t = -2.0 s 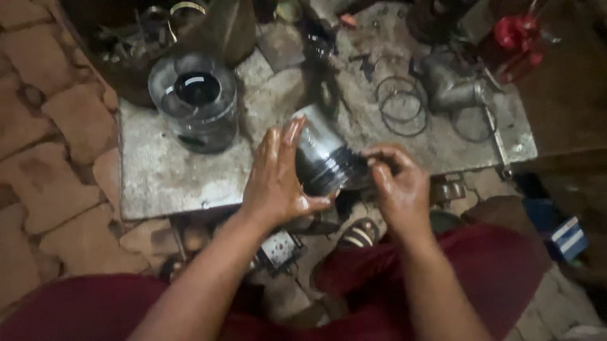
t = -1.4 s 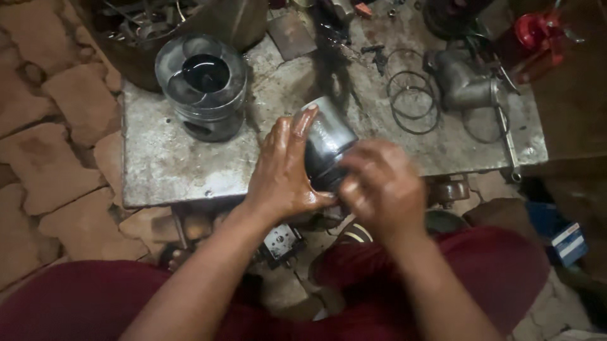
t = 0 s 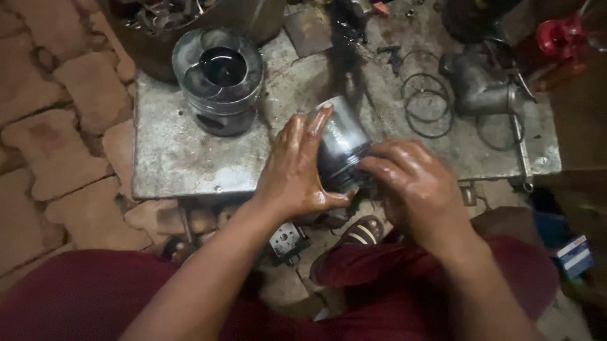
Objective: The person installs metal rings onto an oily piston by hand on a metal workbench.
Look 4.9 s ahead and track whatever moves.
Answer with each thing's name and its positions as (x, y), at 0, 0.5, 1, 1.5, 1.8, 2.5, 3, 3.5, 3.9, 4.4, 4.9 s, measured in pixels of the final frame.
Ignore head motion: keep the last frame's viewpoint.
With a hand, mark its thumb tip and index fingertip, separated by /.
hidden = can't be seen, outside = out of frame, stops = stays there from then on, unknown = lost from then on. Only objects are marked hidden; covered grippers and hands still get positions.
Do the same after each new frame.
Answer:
thin dark metal ring piece: hidden (380, 154) (385, 153) hidden hidden hidden (383, 154) (390, 156) (397, 158) hidden hidden
right hand: (391, 181)/(369, 161) (387, 161)/(378, 147) (386, 155)/(377, 144) (361, 184)/(343, 174) (373, 161)/(366, 151) (363, 187)/(346, 170) (392, 162)/(385, 150) (382, 173)/(371, 159) (411, 156)/(407, 146) (383, 174)/(367, 163) (373, 179)/(361, 165)

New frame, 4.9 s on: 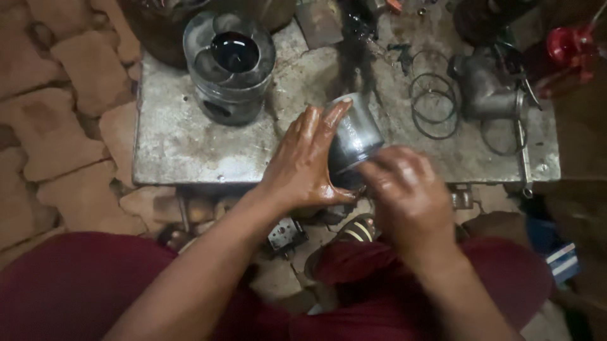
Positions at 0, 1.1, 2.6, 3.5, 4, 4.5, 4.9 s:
left hand: (355, 204)/(344, 99) (354, 194)/(343, 96) (355, 189)/(340, 92) (357, 194)/(346, 96) (356, 194)/(347, 96) (357, 199)/(346, 97) (352, 202)/(345, 98)
right hand: (378, 175)/(367, 160) (394, 180)/(378, 159) (422, 153)/(419, 143) (389, 148)/(401, 123) (355, 167)/(403, 116) (415, 137)/(414, 123) (465, 134)/(427, 128)

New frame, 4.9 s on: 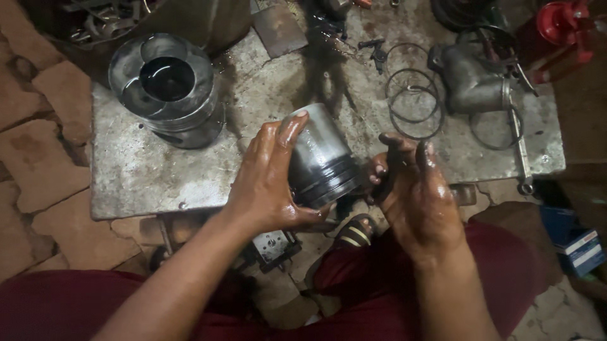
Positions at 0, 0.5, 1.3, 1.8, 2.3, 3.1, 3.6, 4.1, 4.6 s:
oily silver piston with dark grooves: (321, 156) (320, 154) (316, 151) (321, 152) (323, 158) (315, 189) (315, 189) (310, 191) (310, 185)
thin dark metal ring piece: hidden hidden hidden hidden hidden hidden (363, 183) (346, 190) (339, 183)
left hand: (324, 221)/(302, 112) (330, 209)/(300, 109) (324, 208)/(297, 111) (326, 207)/(296, 110) (330, 225)/(305, 114) (299, 153)/(296, 136) (302, 152)/(298, 137) (304, 150)/(297, 133) (299, 147)/(295, 130)
right hand: (430, 147)/(389, 141) (362, 162)/(369, 147) (338, 218)/(359, 155) (349, 201)/(359, 165) (331, 204)/(358, 142) (405, 172)/(396, 139) (376, 190)/(368, 178) (355, 195)/(342, 181) (364, 189)/(336, 179)

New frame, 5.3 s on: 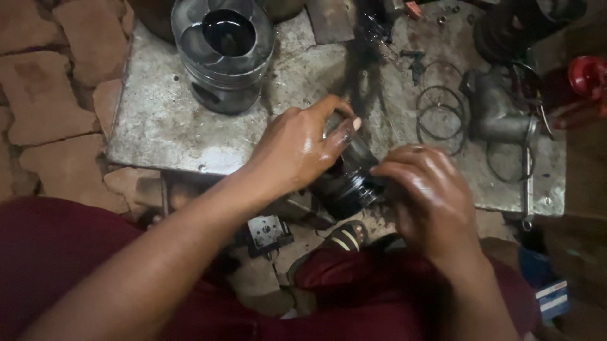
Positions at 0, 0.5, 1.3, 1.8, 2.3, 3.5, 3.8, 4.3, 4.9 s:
right hand: (395, 187)/(382, 168) (391, 175)/(380, 158) (363, 201)/(361, 181) (352, 200)/(352, 181) (374, 177)/(376, 164) (363, 182)/(372, 182) (363, 181)/(370, 185) (376, 166)/(381, 174) (357, 186)/(365, 185)

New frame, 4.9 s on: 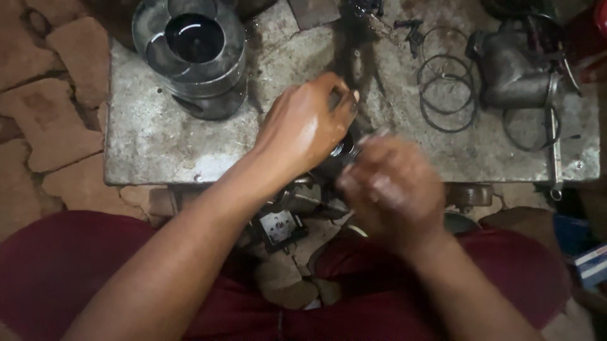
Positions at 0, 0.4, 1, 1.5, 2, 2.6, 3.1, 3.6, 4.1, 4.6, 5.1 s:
oily silver piston with dark grooves: (340, 152) (339, 161) (340, 148) (340, 157) (341, 160) (331, 162) (329, 161) (329, 158) stops
thin dark metal ring piece: hidden hidden hidden hidden (374, 133) (370, 147) (369, 151) (376, 163) (375, 161) stops
left hand: (346, 108)/(340, 99) (348, 106)/(337, 99) (357, 113)/(338, 90) (358, 113)/(344, 104) (345, 105)/(325, 95) (339, 110)/(328, 104) (345, 110)/(332, 105) (343, 109)/(334, 105) (343, 107)/(337, 103) (343, 106)/(335, 107) (350, 102)/(340, 96)
right hand: (349, 172)/(358, 169) (369, 153)/(378, 153) (355, 150)/(364, 157) (371, 152)/(382, 152) (379, 146)/(383, 140) (371, 163)/(369, 143) (371, 153)/(377, 141) (377, 167)/(376, 154) (364, 172)/(354, 164) (351, 177)/(343, 173) (383, 162)/(370, 146)

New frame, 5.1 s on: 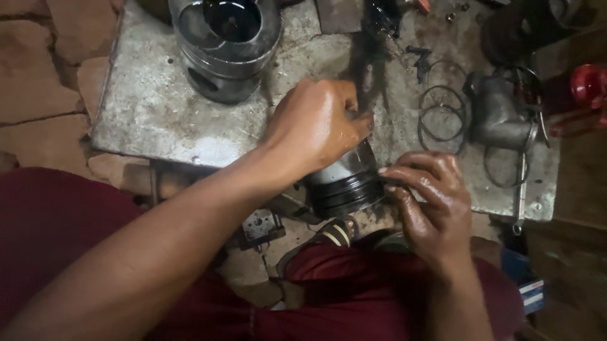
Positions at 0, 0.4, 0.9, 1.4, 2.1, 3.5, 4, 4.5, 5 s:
thin dark metal ring piece: (385, 180) (389, 176) (386, 182) (382, 190) hidden (386, 186) (389, 185) (392, 184) (380, 193)
left hand: (374, 121)/(363, 114) (372, 123)/(360, 121) (365, 130)/(354, 123) (374, 120)/(357, 124) (370, 124)/(363, 120) (371, 120)/(362, 116) (374, 113)/(366, 115) (373, 116)/(343, 128) (368, 121)/(351, 118)
right hand: (392, 185)/(384, 168) (384, 174)/(376, 161) (390, 182)/(385, 167) (388, 188)/(382, 173) (379, 199)/(368, 185) (386, 191)/(384, 176) (364, 205)/(359, 192) (395, 191)/(393, 180) (383, 194)/(381, 181)

